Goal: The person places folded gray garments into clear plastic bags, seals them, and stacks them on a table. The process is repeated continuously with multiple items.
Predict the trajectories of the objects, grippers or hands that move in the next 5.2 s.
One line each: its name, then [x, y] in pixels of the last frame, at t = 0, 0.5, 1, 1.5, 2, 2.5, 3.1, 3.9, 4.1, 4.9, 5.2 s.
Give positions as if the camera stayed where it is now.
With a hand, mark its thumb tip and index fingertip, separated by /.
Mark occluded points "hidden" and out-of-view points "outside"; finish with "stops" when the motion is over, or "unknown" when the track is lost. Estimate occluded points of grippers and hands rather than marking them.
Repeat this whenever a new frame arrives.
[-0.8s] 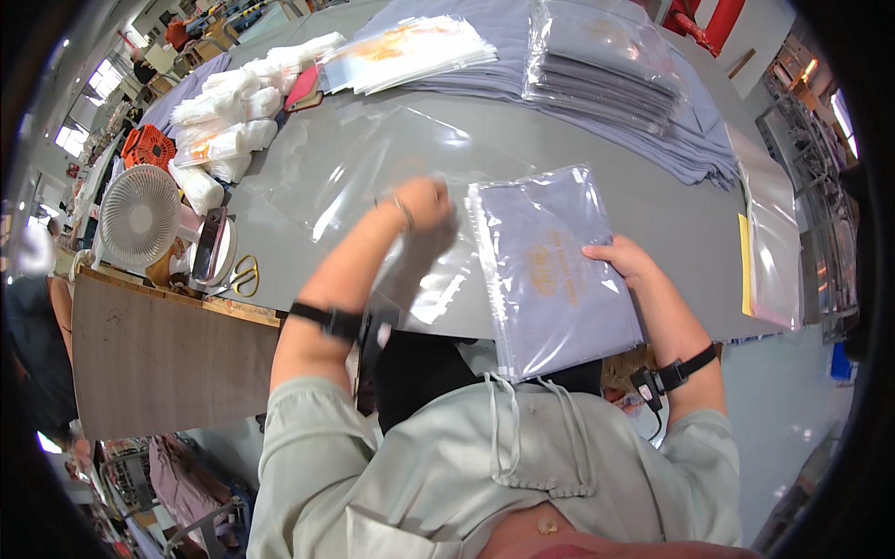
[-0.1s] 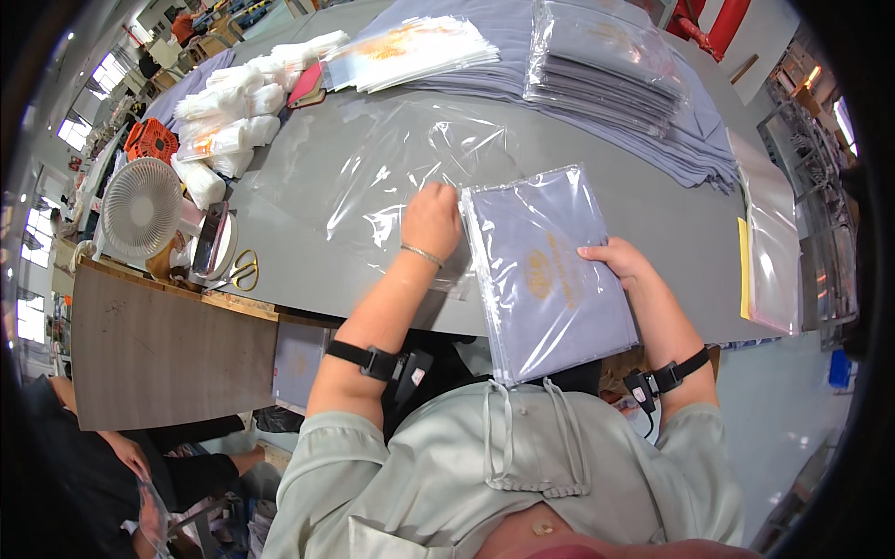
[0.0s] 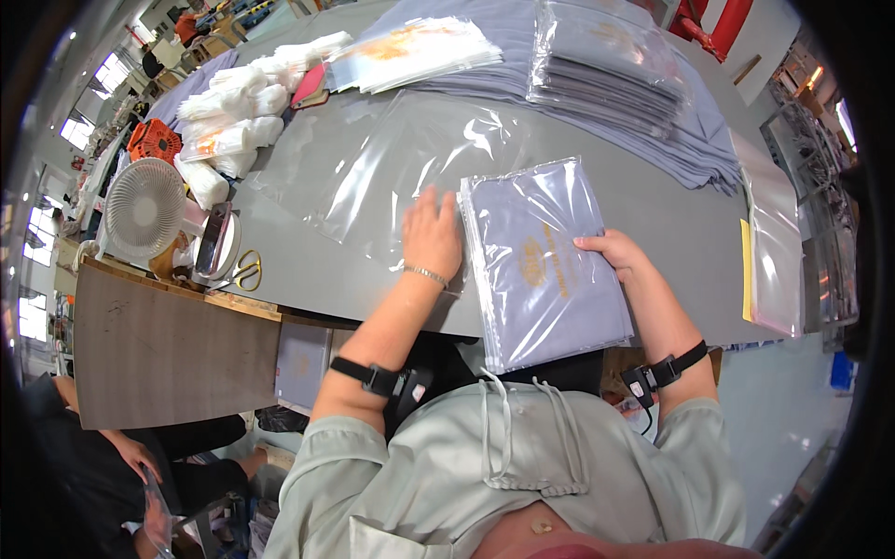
stack of bagged gray garments: [545, 264] [517, 204] [516, 217] [518, 221] [518, 223] [515, 214] [501, 208] [461, 231] [429, 217] [357, 159] [360, 159]
large clear plastic bag: [417, 184] [388, 176] [408, 178] [408, 178] [408, 178] [408, 178] [408, 178] [387, 187] [392, 197] [414, 218] [402, 225]
left hand: [450, 228]/[443, 201] [434, 266]/[419, 241] [425, 258]/[419, 242] [429, 243]/[433, 240] [447, 246]/[447, 235] [453, 242]/[445, 236] [471, 241]/[475, 248] [523, 306]/[517, 284] [509, 331]/[493, 286] [501, 373]/[506, 341] [507, 368]/[511, 338]
right hand: [575, 242]/[571, 240] [555, 184]/[547, 188] [562, 202]/[548, 207] [574, 198]/[563, 203] [581, 195]/[565, 201] [587, 185]/[575, 191] [577, 185]/[564, 188] [498, 236]/[487, 232] [451, 220]/[447, 218] [368, 152]/[362, 156] [428, 138]/[420, 152]

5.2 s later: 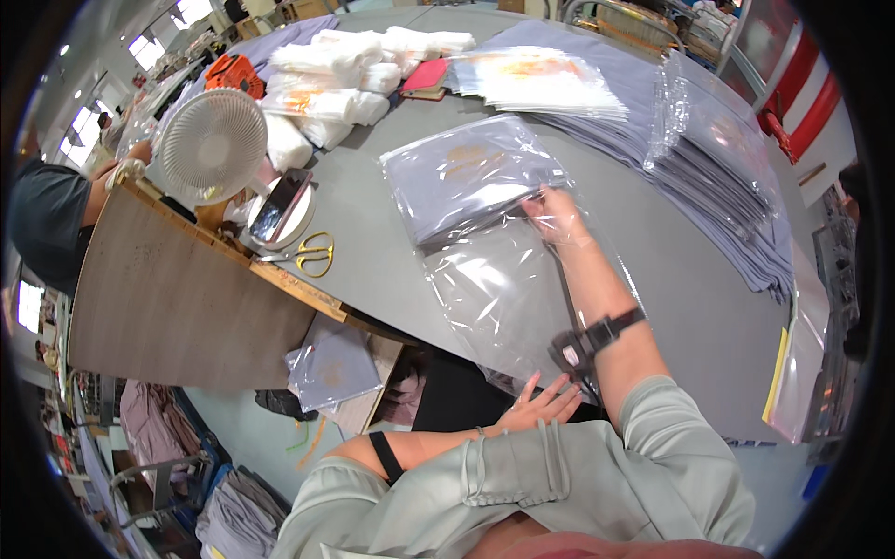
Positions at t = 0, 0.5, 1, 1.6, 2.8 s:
stack of bagged gray garments with red labels: [333, 365] [333, 365] [341, 361] [334, 356] [317, 389]
left hand: [561, 423]/[574, 396] [424, 388]/[441, 390] [351, 388]/[359, 386] [345, 375]/[362, 370] [278, 414]/[286, 378]
right hand: [543, 175]/[529, 185] [603, 319]/[593, 296] [638, 365]/[636, 350] [646, 367]/[646, 353] [443, 358]/[428, 346]

